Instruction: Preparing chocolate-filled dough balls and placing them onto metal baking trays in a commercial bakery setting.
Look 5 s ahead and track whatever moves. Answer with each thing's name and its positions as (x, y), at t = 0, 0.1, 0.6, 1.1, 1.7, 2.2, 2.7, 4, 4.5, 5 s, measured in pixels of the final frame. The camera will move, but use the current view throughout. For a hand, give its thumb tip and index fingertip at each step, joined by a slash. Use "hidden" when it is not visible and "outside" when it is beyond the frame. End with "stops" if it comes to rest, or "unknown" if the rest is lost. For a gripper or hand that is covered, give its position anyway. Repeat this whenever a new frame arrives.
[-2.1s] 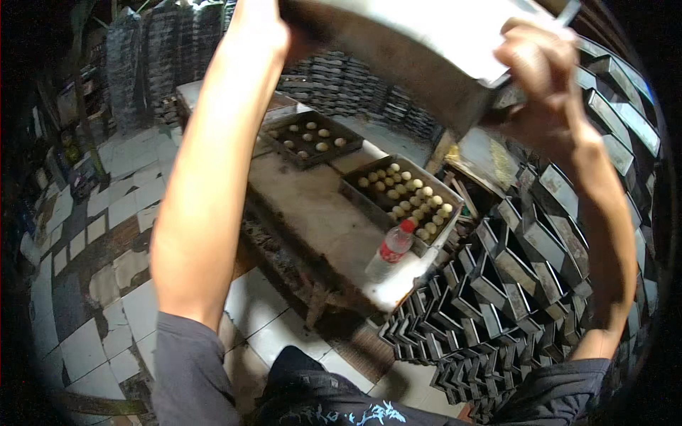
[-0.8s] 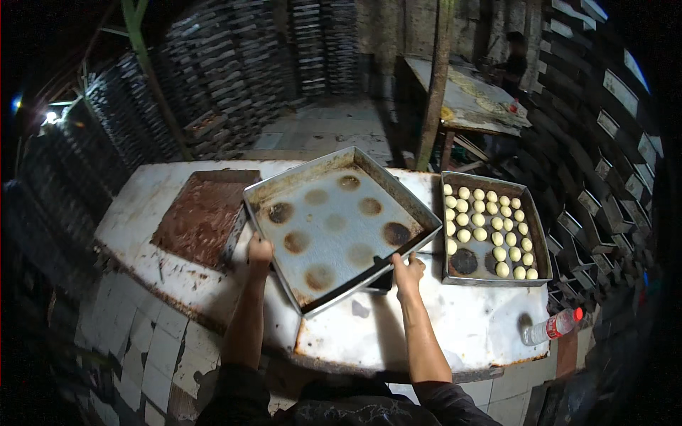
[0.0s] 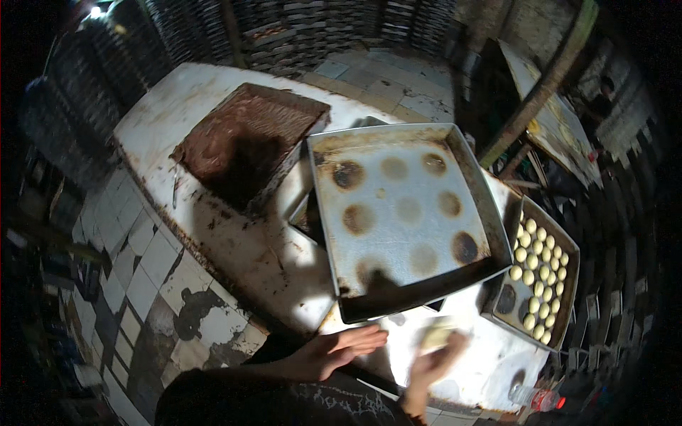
shiny metal spoon: hidden hidden (282, 233) (245, 202) (277, 233) (260, 240) stops
pale dough ball: (436, 335) (343, 313) (216, 250) (197, 228) (188, 220) (307, 373) (409, 353) (373, 271) stops
pale dough ball: (526, 283) (526, 283) (526, 283) (526, 283) (526, 283) (526, 283) (526, 283) (526, 283) (526, 283) (516, 272)
left hand: (350, 343)/(369, 330) (337, 321)/(350, 311) (227, 263)/(232, 245) (200, 234)/(215, 234) (186, 230)/(199, 207) (307, 364)/(320, 343) (405, 360)/(412, 339) (323, 365)/(328, 353) (356, 306)/(348, 268) (335, 350)/(315, 322)
right hand: (430, 338)/(447, 329) (340, 358)/(341, 339) (277, 248)/(283, 244) (248, 212)/(253, 212) (274, 259)/(282, 250) (314, 389)/(314, 383) (431, 354)/(435, 349) (372, 280)/(376, 254) (473, 275)/(485, 269) (512, 272)/(518, 264)

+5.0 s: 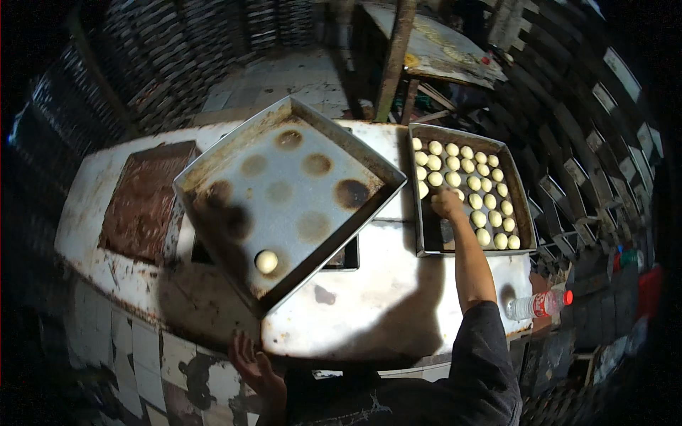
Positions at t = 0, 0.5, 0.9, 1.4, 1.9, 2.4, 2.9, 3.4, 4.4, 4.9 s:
shiny metal spoon: (181, 284) (181, 284) (182, 257) (162, 238) (148, 277) (166, 281) (170, 292) stops
pale dough ball: (439, 199) (218, 393) (187, 374) (173, 304) (109, 268) (141, 316) (232, 390) (355, 316) (333, 254) (323, 222)
pale dough ball: (422, 190) (422, 190) (422, 190) (422, 190) (422, 190) (422, 190) (422, 190) (422, 190) (401, 174) (302, 389)
left hand: (261, 353)/(237, 334) (228, 384)/(228, 371) (191, 372)/(188, 361) (175, 315)/(180, 303) (109, 273)/(116, 265) (135, 312)/(152, 290) (233, 388)/(244, 379) (360, 328)/(356, 300) (419, 195)/(415, 188) (288, 384)/(306, 371)
right hand: (437, 202)/(440, 191) (244, 424)/(239, 417) (185, 271)/(191, 267) (160, 245)/(163, 243) (153, 296)/(142, 280) (160, 299)/(164, 301) (243, 400)/(241, 390) (368, 343)/(373, 338) (396, 361)/(383, 349) (319, 224)/(320, 214)

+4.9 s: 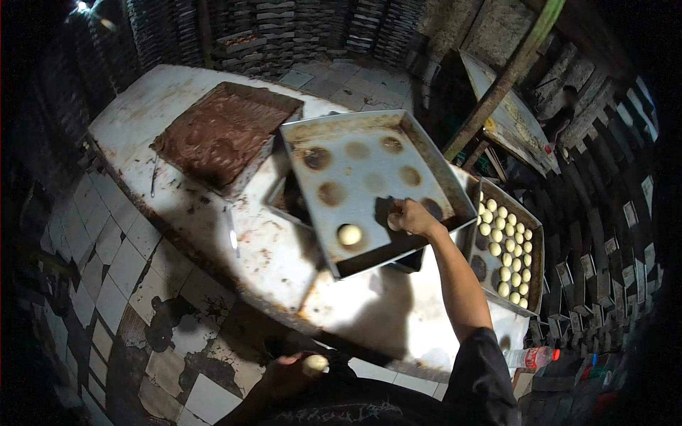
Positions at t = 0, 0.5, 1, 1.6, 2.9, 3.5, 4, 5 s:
shiny metal spoon: (231, 224) (231, 224) (212, 174) (184, 190) (225, 222) stops
pale dough ball: (315, 364) (222, 286) (210, 238) (166, 173) (378, 326) (408, 316) (414, 282) (421, 206)
pale dough ball: (504, 289) (504, 289) (504, 289) (504, 289) (504, 289) (504, 289) (490, 286) (240, 327)
left hand: (301, 356)/(318, 350) (226, 302)/(226, 278) (208, 253)/(211, 235) (154, 176)/(167, 169) (377, 329)/(384, 317) (397, 322)/(408, 302) (496, 287)/(496, 281) (246, 337)/(243, 319)
right hand: (392, 220)/(393, 213) (222, 232)/(227, 234) (218, 190)/(219, 188) (191, 209)/(187, 193) (363, 358)/(372, 341) (401, 316)/(405, 311) (403, 357)/(402, 344) (213, 284)/(215, 275)

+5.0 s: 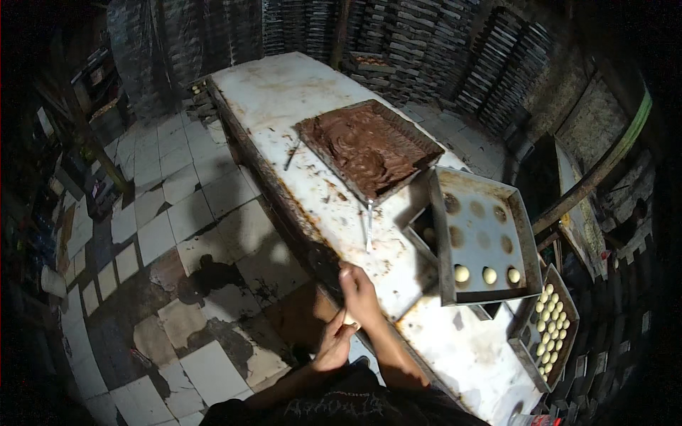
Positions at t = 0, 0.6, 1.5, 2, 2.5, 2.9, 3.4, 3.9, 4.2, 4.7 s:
shiny metal spoon: (369, 222) (358, 183) (379, 192) (369, 184) (378, 216) (377, 223) stops
pale dough ball: (350, 317) (345, 238) (291, 161) (303, 181) (336, 172) (336, 248) (371, 307) (465, 353) (461, 375) (450, 368)
left hand: (347, 328)/(353, 312) (341, 253)/(345, 234) (278, 167)/(292, 160) (283, 173)/(307, 177) (324, 175)/(328, 164) (342, 244)/(352, 227) (368, 301)/(382, 300) (455, 365)/(476, 348) (414, 338)/(423, 321) (408, 335)/(420, 330)
right hand: (355, 272)/(354, 266) (358, 196)/(357, 190) (377, 203)/(377, 204) (374, 185)/(373, 184) (375, 233)/(381, 222) (342, 234)/(346, 234) (381, 314)/(383, 304) (475, 362)/(474, 358) (459, 363)/(462, 361) (452, 360)/(452, 357)

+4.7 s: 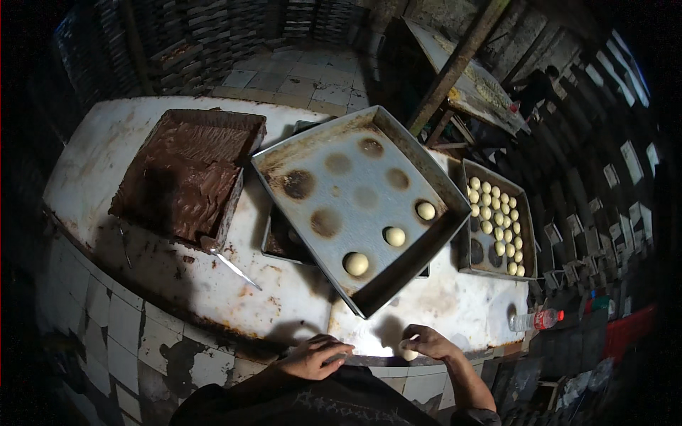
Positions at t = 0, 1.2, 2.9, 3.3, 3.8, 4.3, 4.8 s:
shiny metal spoon: (231, 265) (231, 265) (204, 221) (220, 264) (224, 268) stops
pale dough ball: (409, 350) (319, 221) stops
pale dough ball: hidden (473, 208) (163, 283) (138, 242) (199, 321) (253, 370) (410, 322)
left hand: (341, 361)/(349, 348) (385, 361)/(382, 353) (156, 292)/(163, 277) (129, 255)/(139, 240) (194, 317)/(204, 304) (248, 365)/(255, 353) (410, 333)/(411, 315)
right hand: (406, 342)/(404, 335) (463, 211)/(467, 213) (202, 222)/(208, 218) (224, 278)/(221, 266) (189, 303)/(191, 304) (264, 376)/(264, 366) (428, 326)/(430, 323)

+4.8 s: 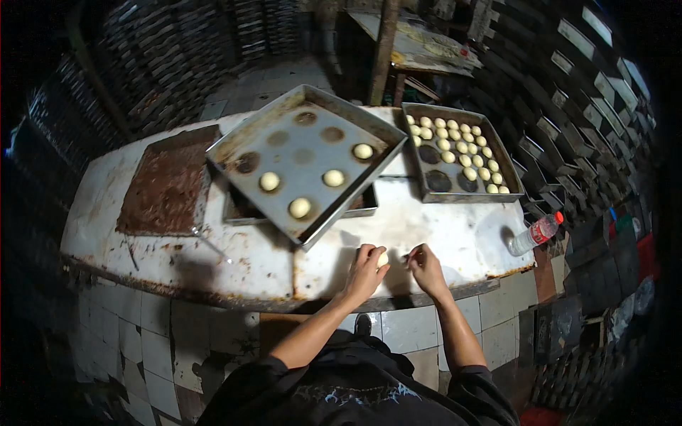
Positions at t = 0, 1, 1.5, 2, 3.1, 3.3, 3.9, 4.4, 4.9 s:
shiny metal spoon: (211, 245) (211, 245) hidden hidden (200, 248) (189, 212) (179, 218) (210, 227) (199, 240)
pale dough ball: (380, 258) (339, 160) (305, 156) stops
pale dough ball: hidden hidden (423, 133) (417, 184) (213, 289) (205, 269) (163, 253) (163, 249) (195, 305)
left hand: (385, 271)/(379, 251) (299, 304)/(301, 288) (316, 300)/(318, 285) (370, 278)/(377, 267) (213, 288)/(210, 280) (198, 274)/(201, 265) (155, 259)/(164, 251) (159, 258)/(154, 240) (195, 301)/(198, 293)
right hand: (404, 261)/(405, 258) (338, 171)/(338, 165) (411, 140)/(416, 137) (427, 188)/(432, 185) (208, 249)/(206, 245) (199, 219)/(197, 216) (188, 221)/(191, 222) (227, 239)/(225, 231) (204, 318)/(197, 306)

